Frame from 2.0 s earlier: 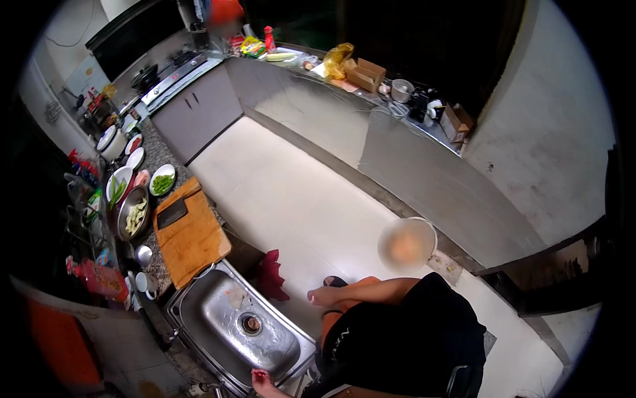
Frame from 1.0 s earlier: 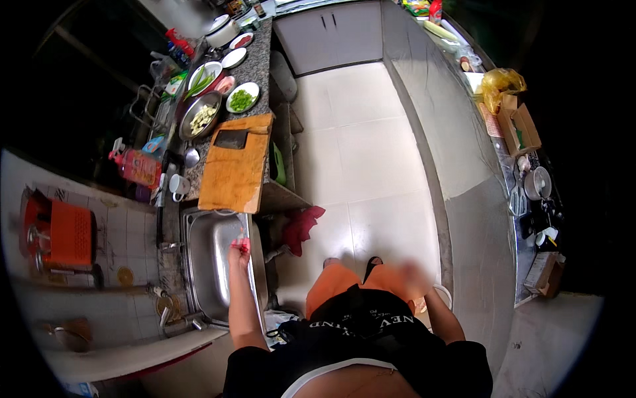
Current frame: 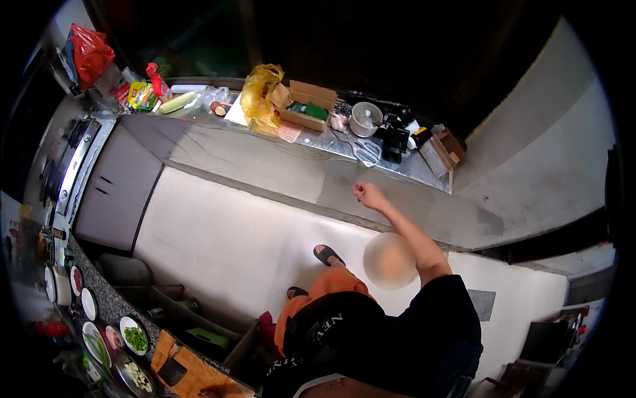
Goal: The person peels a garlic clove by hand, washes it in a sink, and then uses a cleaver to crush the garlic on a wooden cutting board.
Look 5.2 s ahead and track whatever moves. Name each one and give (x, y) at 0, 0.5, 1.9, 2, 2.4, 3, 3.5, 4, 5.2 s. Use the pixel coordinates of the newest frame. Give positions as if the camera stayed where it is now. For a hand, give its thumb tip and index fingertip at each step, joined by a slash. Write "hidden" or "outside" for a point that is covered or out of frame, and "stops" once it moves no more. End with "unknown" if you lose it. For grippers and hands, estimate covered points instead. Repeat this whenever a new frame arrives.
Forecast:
garlic bulb: (339, 121) (337, 123) (321, 177) (319, 177) (313, 183) (320, 182) (314, 197) (319, 196) (339, 168)
left hand: (203, 385)/(199, 387) (217, 332)/(209, 332) (325, 188)/(322, 180) (321, 188)/(318, 180) (302, 189)/(296, 183) (325, 204)/(307, 188) (309, 208)/(295, 202) (308, 200)/(299, 195) (341, 194)/(326, 178)
right hand: (355, 192)/(354, 190) (334, 138)/(343, 129) (326, 207)/(320, 203) (323, 206)/(316, 200) (312, 204)/(309, 207) (315, 199)/(309, 193) (308, 211)/(306, 205) (314, 218)/(310, 206) (339, 191)/(328, 183)

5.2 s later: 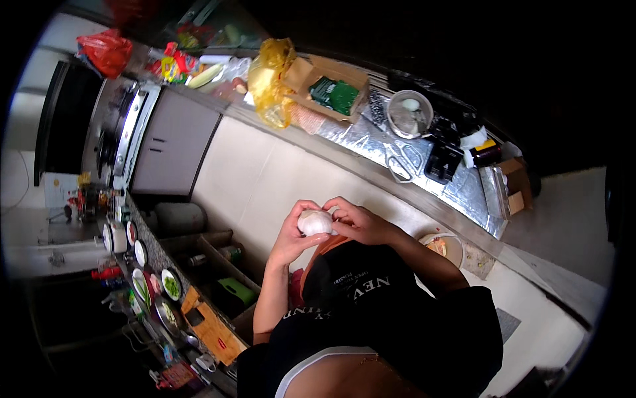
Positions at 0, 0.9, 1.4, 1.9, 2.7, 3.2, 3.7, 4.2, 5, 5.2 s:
garlic bulb: (315, 223) (298, 245) (299, 247) (297, 250) (294, 244) (304, 251) (295, 247) (298, 255) (302, 255) (294, 258)
left hand: (330, 236)/(319, 210) (312, 250)/(299, 234) (313, 254)/(301, 240) (311, 252)/(297, 236) (318, 245)/(290, 232) (313, 258)/(295, 240) (296, 258)/(284, 238) (302, 266)/(296, 247) (312, 265)/(302, 246) (305, 266)/(296, 245)
right hand: (332, 228)/(326, 212) (308, 251)/(308, 234) (312, 253)/(307, 239) (308, 247)/(305, 237) (311, 246)/(309, 238) (310, 256)/(303, 238) (307, 258)/(300, 235) (307, 258)/(300, 245) (314, 261)/(314, 261) (312, 256)/(310, 260)

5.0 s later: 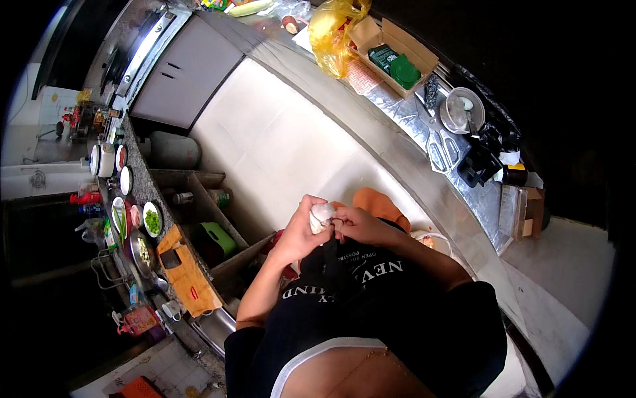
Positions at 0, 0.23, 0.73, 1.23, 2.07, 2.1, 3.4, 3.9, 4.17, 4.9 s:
garlic bulb: (321, 217) (314, 217) (324, 220) (322, 225) (391, 54) (392, 54) hidden hidden hidden hidden
left hand: (331, 230)/(326, 207) (326, 229)/(321, 204) (327, 231)/(327, 207) (327, 236)/(329, 213) (397, 67)/(390, 49) (396, 63)/(390, 46) (250, 340)/(249, 338) (260, 344)/(261, 350) (247, 339)/(249, 337) (264, 379)/(259, 376)
right hand: (333, 227)/(331, 226) (334, 220)/(329, 224) (331, 219)/(325, 220) (335, 224)/(326, 223) (393, 207)/(386, 204) (394, 208)/(388, 205) (245, 340)/(231, 336) (224, 340)/(228, 341) (235, 347)/(235, 348) (249, 347)/(251, 347)

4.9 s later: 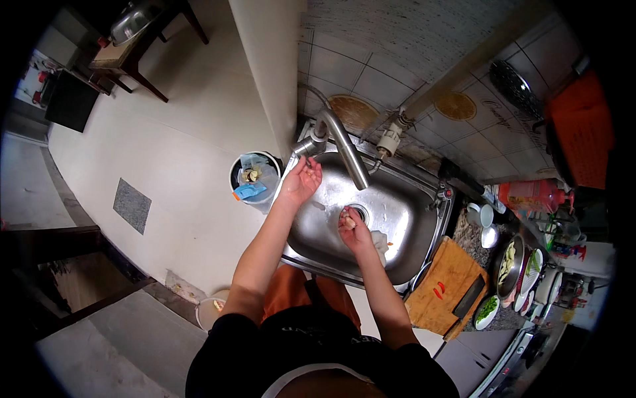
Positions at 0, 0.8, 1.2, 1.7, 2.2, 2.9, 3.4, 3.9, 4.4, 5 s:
cleaver with wooden handle: (469, 298) (469, 298) (469, 298) (469, 298) (469, 298) (469, 298) (469, 298) (460, 291) (461, 320) (453, 325)
left hand: (301, 155)/(313, 158) (336, 189)/(337, 188) (337, 193)/(344, 198) (347, 198)/(343, 189) (304, 166)/(309, 166) (334, 182)/(340, 193) (395, 227)/(398, 230) (450, 268)/(454, 266) (447, 305)/(449, 301) (453, 293)/(455, 290)
right hand: (351, 211)/(347, 207) (343, 193)/(336, 190) (344, 193)/(340, 190) (355, 195)/(345, 192) (339, 204)/(339, 201) (355, 217)/(360, 218) (405, 265)/(423, 251) (433, 326)/(448, 321) (433, 348)/(439, 345) (420, 346)/(423, 347)

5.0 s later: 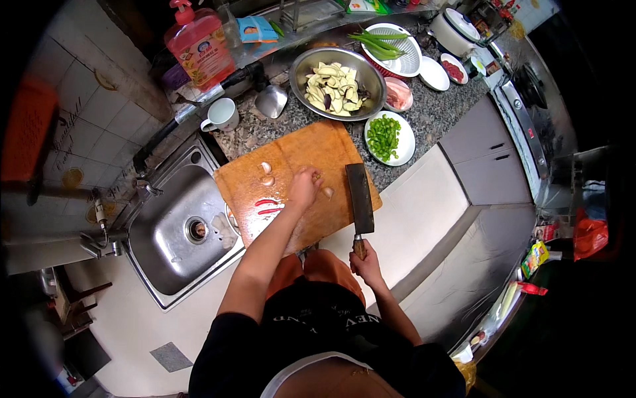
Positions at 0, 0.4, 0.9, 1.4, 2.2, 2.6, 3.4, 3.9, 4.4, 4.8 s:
cleaver with wooden handle: (360, 199) (380, 211) (362, 205) (337, 199) (372, 191) (364, 197) (348, 197) (344, 199) (378, 196) (362, 194)
garlic clove: (328, 191) (328, 191) (328, 191) (329, 191) (330, 192) (306, 160) stops
garlic clove: (266, 180) (266, 180) (266, 180) (266, 180) (266, 180) (266, 180) (266, 180) (266, 180) (266, 180) (321, 200)
garlic clove: (265, 167) (265, 167) (265, 167) (265, 167) (265, 167) (265, 167) (265, 167) (265, 167) (322, 172) (333, 188)
left hand: (318, 177)/(316, 173) (357, 149)/(356, 147) (311, 159)/(311, 158) (257, 202)/(263, 205) (329, 197)/(329, 187) (306, 168)/(303, 157) (297, 197)/(298, 192) (262, 173)/(259, 169) (322, 175)/(321, 168) (319, 202)/(319, 196)
right hand: (350, 254)/(355, 251) (357, 266)/(362, 262) (351, 262)/(356, 257) (342, 249)/(351, 247) (356, 244)/(361, 247) (351, 251)/(356, 255) (342, 255)/(350, 253) (339, 252)/(347, 248) (357, 248)/(362, 251) (350, 249)/(356, 248)

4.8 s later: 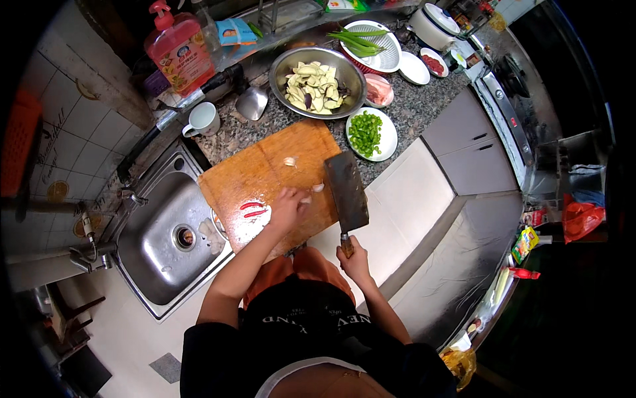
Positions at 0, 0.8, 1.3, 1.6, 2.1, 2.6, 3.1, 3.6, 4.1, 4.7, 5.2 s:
cleaver with wooden handle: (347, 191) (345, 187) (322, 152) (311, 145) stops
garlic clove: (306, 200) (303, 203) (293, 183) (265, 192) (283, 197) (281, 195) (278, 203) (278, 203) hidden hidden hidden
garlic clove: (318, 187) (318, 187) (318, 187) (318, 187) (312, 190) (306, 194) (300, 197) (289, 202) (297, 203) (291, 201) (288, 202)
left hand: (304, 201)/(304, 196) (298, 200)/(296, 194) (297, 188)/(294, 180) (269, 194)/(268, 187) (274, 196)/(274, 195) (273, 195)/(273, 196) (265, 195)/(265, 199) (261, 192)/(261, 192) (293, 212)/(289, 205) (286, 195)/(285, 192) (283, 196)/(285, 190)
right hand: (338, 247)/(344, 246) (341, 244)/(345, 243) (334, 198)/(339, 188) (319, 188)/(328, 174) (289, 199)/(285, 194) (283, 196)/(281, 191) (305, 200)/(304, 188) (291, 207)/(289, 191) (306, 203)/(305, 195) (293, 192)/(292, 192) (288, 197)/(290, 194)

